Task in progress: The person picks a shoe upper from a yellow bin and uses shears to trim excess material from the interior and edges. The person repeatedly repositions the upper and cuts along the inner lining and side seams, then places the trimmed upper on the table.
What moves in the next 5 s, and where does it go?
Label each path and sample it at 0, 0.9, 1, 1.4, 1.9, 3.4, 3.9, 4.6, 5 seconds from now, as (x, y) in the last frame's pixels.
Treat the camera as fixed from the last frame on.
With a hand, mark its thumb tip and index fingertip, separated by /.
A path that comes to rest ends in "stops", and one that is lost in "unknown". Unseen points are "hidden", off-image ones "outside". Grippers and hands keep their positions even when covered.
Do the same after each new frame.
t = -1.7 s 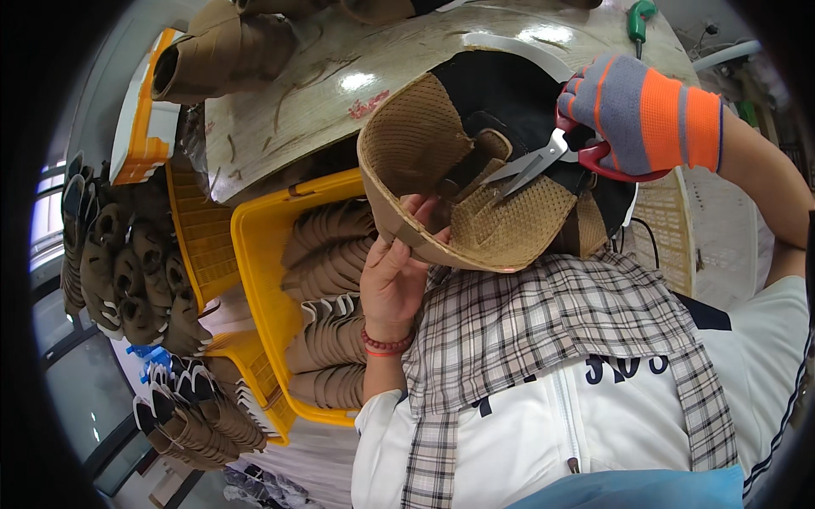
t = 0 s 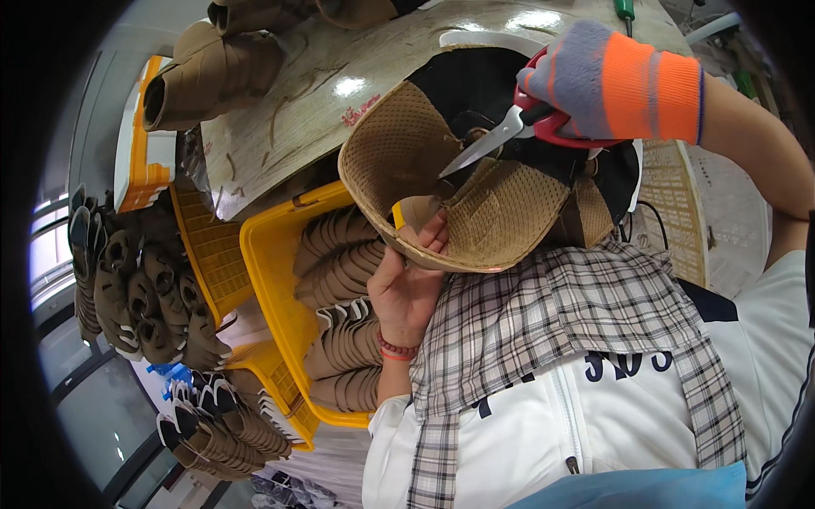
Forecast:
red-handled shears: (516, 123) (497, 173) (490, 175) (512, 132) (546, 130) (508, 172) (511, 163) (489, 160) (482, 157)
brown shoe upper with black lining: (458, 163) (459, 172) (455, 172) (465, 169) (481, 166) (464, 169) stops
left hand: (382, 248)/(415, 238) (452, 244)/(442, 213) (447, 247)/(439, 214) (454, 246)/(443, 215) (455, 246)/(437, 212) (449, 242)/(433, 205) (444, 238)/(433, 209) (385, 208)/(385, 177) (389, 206)/(384, 174)
right hand: (576, 114)/(542, 82) (547, 161)/(529, 125) (534, 156)/(525, 129) (549, 147)/(537, 101) (584, 127)/(564, 92) (564, 183)/(549, 132) (567, 182)/(563, 139) (563, 175)/(556, 132) (563, 174)/(557, 131)

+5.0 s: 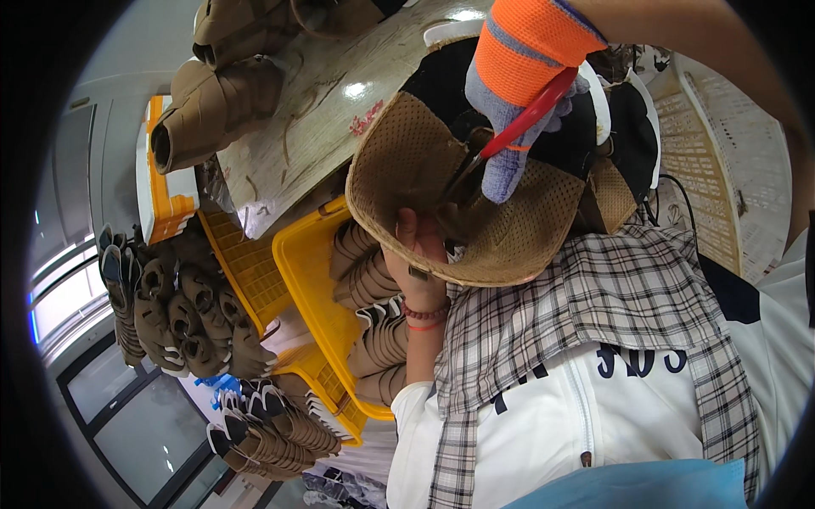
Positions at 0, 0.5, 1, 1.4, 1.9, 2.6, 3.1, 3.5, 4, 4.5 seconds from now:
red-handled shears: (484, 155) (522, 108) outside hidden (640, 115) (652, 106) (674, 57) (532, 16) (496, 63) (496, 77)
brown shoe upper with black lining: (467, 165) (460, 163) (497, 6) (726, 46) (655, 167) (632, 171) stops
brown shoe upper with black lining: (205, 118) (205, 118) (205, 118) (205, 118) (205, 118) (191, 126) (106, 228) (381, 153) (451, 152) (464, 153)
left hand: (402, 215)/(395, 183) (397, 212)/(398, 181) outside (555, 90)/(524, 49) (558, 119)/(551, 97) (216, 129)/(168, 135) (102, 303)/(98, 285) (304, 250)/(310, 227) (367, 220)/(377, 210) (376, 213)/(393, 228)
right hand: (568, 162)/(557, 117) (583, 134)/(575, 94) (578, 8)/outside unknown

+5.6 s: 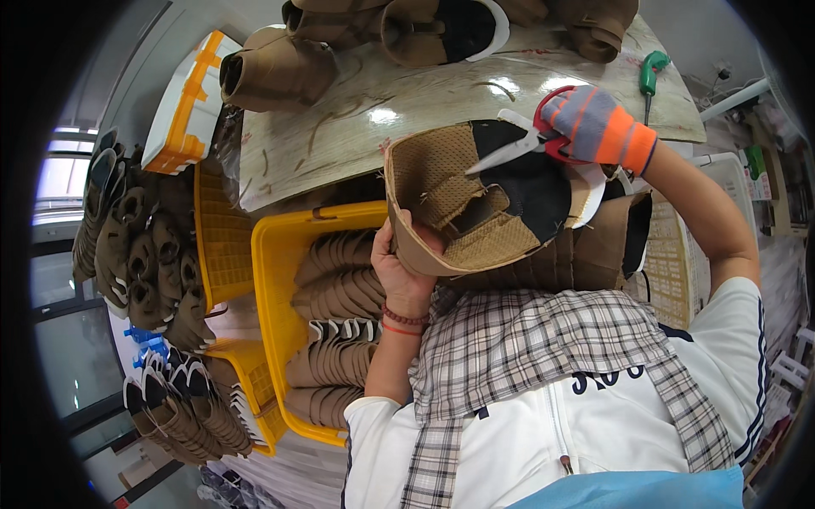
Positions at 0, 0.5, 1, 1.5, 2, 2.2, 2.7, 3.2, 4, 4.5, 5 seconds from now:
red-handled shears: (532, 140) (492, 144) (478, 162) (475, 160) (494, 152) (517, 155) (536, 218) (565, 208) (543, 199) (512, 213) (534, 204)
brown shoe upper with black lining: (481, 197) (476, 200) (481, 203) (483, 202) (482, 204) (478, 206) (476, 211) (481, 214) stops
left hand: (386, 221)/(399, 219) (384, 225)/(398, 227) (387, 221)/(402, 221) (389, 222)/(398, 239) (387, 229)/(400, 236) (385, 247)/(415, 229) (401, 275)/(428, 253) (416, 283)/(435, 253) (414, 282)/(434, 247) stops
right hand: (562, 142)/(550, 117) (527, 143)/(511, 112) (512, 145)/(504, 122) (521, 151)/(508, 122) (541, 151)/(524, 119) (557, 164)/(540, 127) (577, 214)/(557, 182) (605, 192)/(583, 169) (581, 194)/(563, 163) (553, 209)/(531, 172) (571, 206)/(552, 168)

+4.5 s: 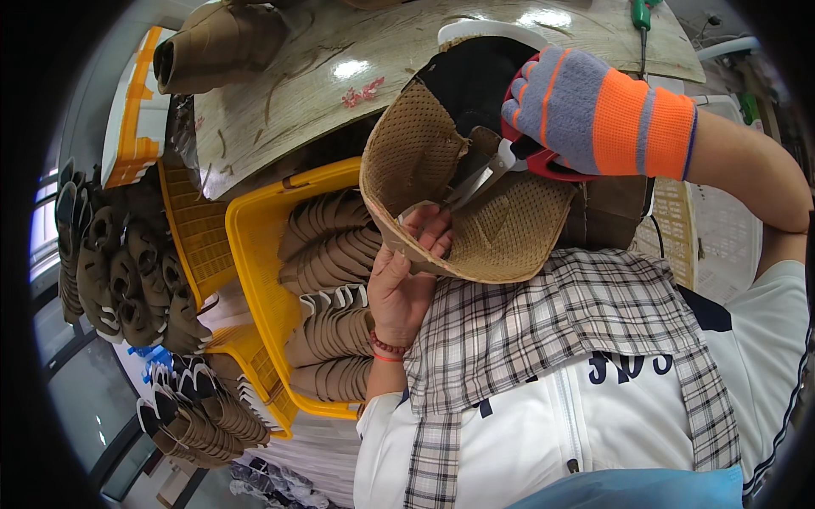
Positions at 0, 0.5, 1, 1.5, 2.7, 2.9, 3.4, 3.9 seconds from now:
red-handled shears: (507, 157) (533, 145) (505, 157) (515, 154) (493, 144) (496, 144) (565, 113) (777, 152)
brown shoe upper with black lining: (467, 162) (472, 162) (463, 168) (472, 164) (473, 160) (474, 159) (472, 151) (701, 63)
left hand: (400, 253)/(417, 206) (404, 253)/(419, 205) (401, 255)/(418, 214) (401, 250)/(421, 206) (382, 235)/(405, 235) (385, 240)/(400, 204) (374, 219)/(388, 221) (619, 28)/(638, 15)
right hand: (554, 150)/(526, 108) (578, 147)/(552, 103) (565, 157)/(542, 112) (573, 157)/(546, 118) (534, 159)/(512, 118) (531, 161)/(512, 119) (579, 128)/(568, 83) (741, 140)/(732, 68)

